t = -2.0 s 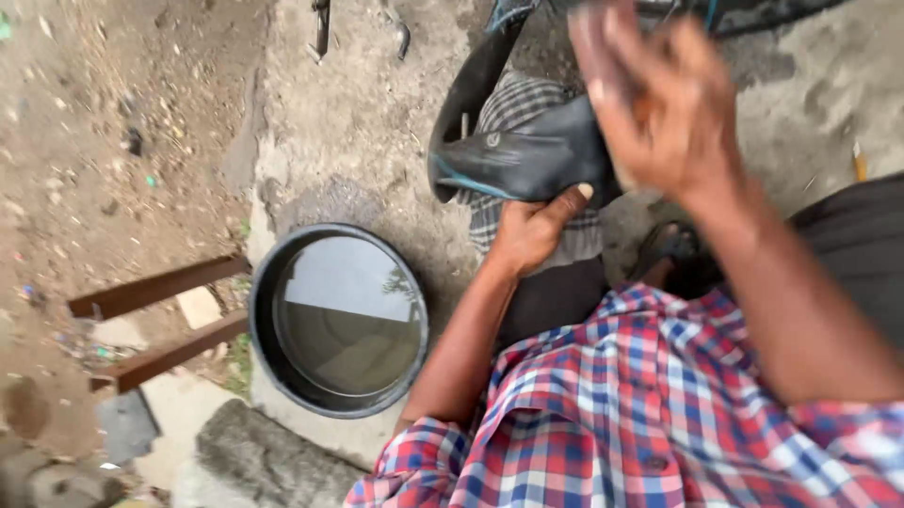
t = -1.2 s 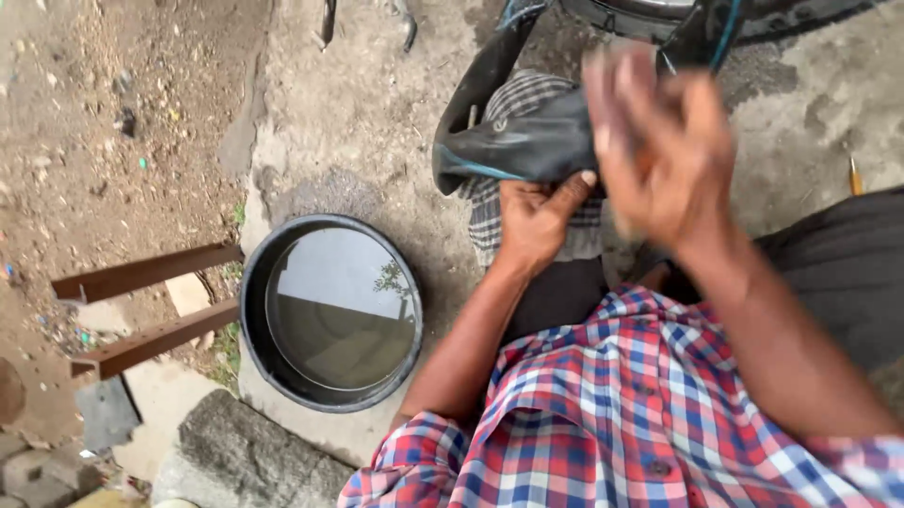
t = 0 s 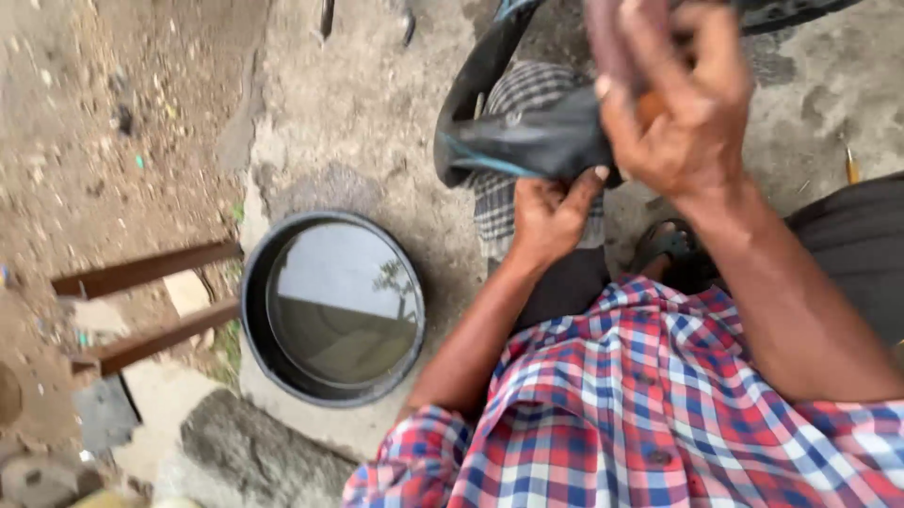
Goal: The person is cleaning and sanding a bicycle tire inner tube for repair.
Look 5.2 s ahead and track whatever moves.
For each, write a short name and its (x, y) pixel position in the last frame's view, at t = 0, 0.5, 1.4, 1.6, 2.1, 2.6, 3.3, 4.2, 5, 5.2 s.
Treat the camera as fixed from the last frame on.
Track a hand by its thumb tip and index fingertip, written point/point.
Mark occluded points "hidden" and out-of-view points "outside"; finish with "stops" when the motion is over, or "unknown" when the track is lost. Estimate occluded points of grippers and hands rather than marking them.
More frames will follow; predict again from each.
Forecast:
black inner tube with blue stripe: (537, 138) (537, 178) (533, 170) (530, 171) (523, 176) (543, 166) (541, 175) (541, 181) (550, 169) (536, 172)
reddish-brown sanding block: (629, 56) (698, 89) (624, 144) (611, 167) (596, 127) (644, 70) (617, 90) (659, 94) (678, 111) (621, 162)
left hand: (596, 173)/(596, 164) (561, 212)/(541, 159) (574, 202)/(558, 163) (578, 201)/(566, 169) (583, 201)/(580, 182) (591, 199)/(587, 183) (592, 205)/(587, 179) (579, 208)/(568, 167) (594, 211)/(576, 165) (595, 206)/(579, 166)
right hand: (617, 99)/(635, 34) (679, 84)/(705, 10) (615, 166)/(640, 105) (597, 200)/(618, 136) (593, 142)/(603, 90) (625, 90)/(640, 31) (610, 122)/(618, 70) (639, 105)/(638, 43) (645, 134)/(671, 74) (607, 188)/(619, 133)

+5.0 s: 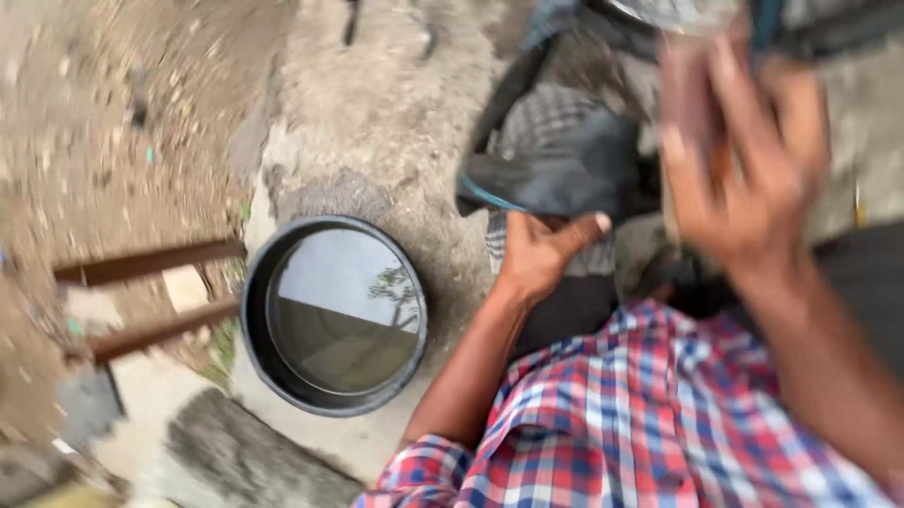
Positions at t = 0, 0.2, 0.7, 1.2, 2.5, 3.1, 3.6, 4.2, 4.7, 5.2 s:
black inner tube with blue stripe: (558, 172) (544, 175) (541, 173) (546, 162) (536, 169) (528, 170) (556, 171) (532, 179) (544, 186) (546, 179)
reddish-brown sanding block: (695, 116) (634, 167) (587, 84) (662, 76) (623, 165) (569, 96) (719, 68) (619, 110) (653, 125) (637, 201)
left hand: (603, 216)/(585, 168) (604, 211)/(588, 169) (602, 198)/(591, 169) (599, 187)/(588, 159) (591, 192)/(586, 169) (586, 193)/(583, 173) (583, 211)/(572, 165) (579, 222)/(569, 172) (582, 218)/(569, 168) (593, 225)/(588, 181)
right hand: (660, 139)/(689, 78) (617, 194)/(632, 138) (591, 130)/(592, 77) (599, 141)/(605, 89) (629, 168)/(628, 120) (582, 138)/(577, 94) (678, 98)/(704, 38) (612, 162)/(628, 103) (632, 150)/(653, 96) (643, 194)/(664, 142)

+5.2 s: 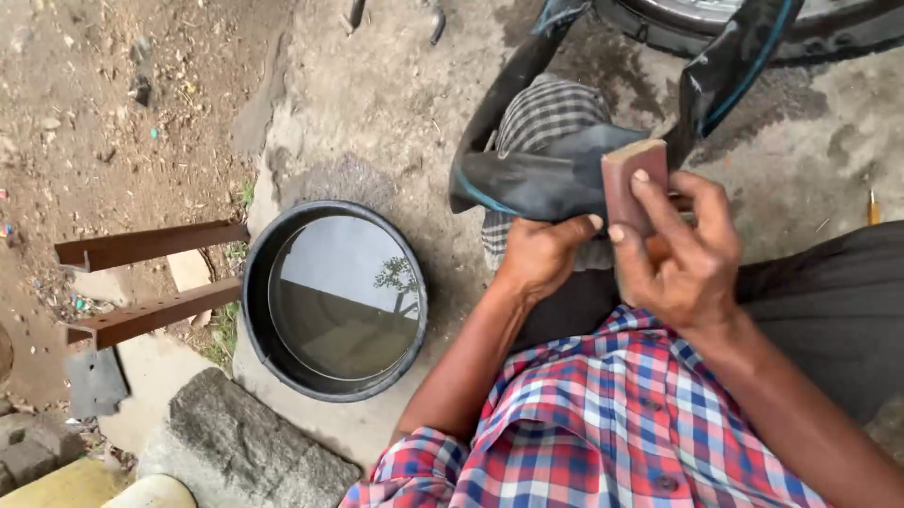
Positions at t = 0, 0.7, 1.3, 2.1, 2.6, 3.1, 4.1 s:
black inner tube with blue stripe: (548, 178) (552, 185) (546, 185) (560, 186) (536, 194) (538, 189) (558, 165)
reddish-brown sanding block: (638, 200) (620, 172) (544, 109) (702, 104) (551, 200) (579, 169) (630, 108)
left hand: (597, 224)/(591, 179) (601, 223)/(596, 190) (599, 221)/(592, 194) (597, 228)/(587, 186) (589, 231)/(574, 177) (592, 229)/(580, 176) (485, 176)/(501, 175)
right hand: (645, 192)/(666, 139) (649, 161)/(658, 104) (587, 121)/(595, 68) (685, 112)/(702, 54) (612, 155)/(629, 99) (606, 153)/(612, 113) (656, 128)/(660, 50)

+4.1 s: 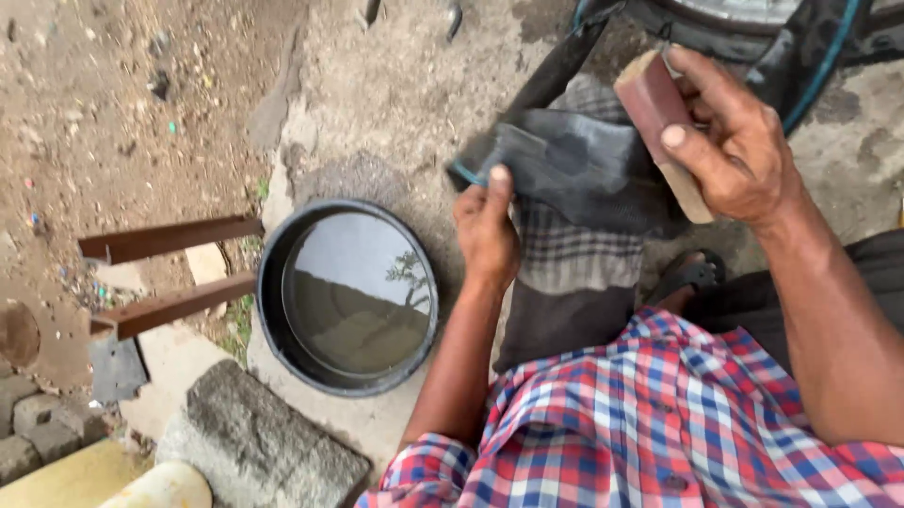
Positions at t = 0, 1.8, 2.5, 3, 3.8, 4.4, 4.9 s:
black inner tube with blue stripe: (572, 167) (660, 104) stops
reddish-brown sanding block: (661, 127) hidden outside outside stops
yellow glue tube: hidden hidden outside outside outside (871, 295) (841, 304)
left hand: (498, 176)/(514, 175) (438, 170)/(428, 135) (436, 146)/(427, 136) (451, 143)/(443, 112) (413, 147)/(416, 141) (399, 189)/(403, 183) (420, 216)/(405, 199)
right hand: (677, 135)/(686, 55) outside (833, 324)/(860, 328) (768, 297)/(805, 298) (821, 287)/(838, 288) (753, 276)/(753, 281) (739, 286)/(744, 284)

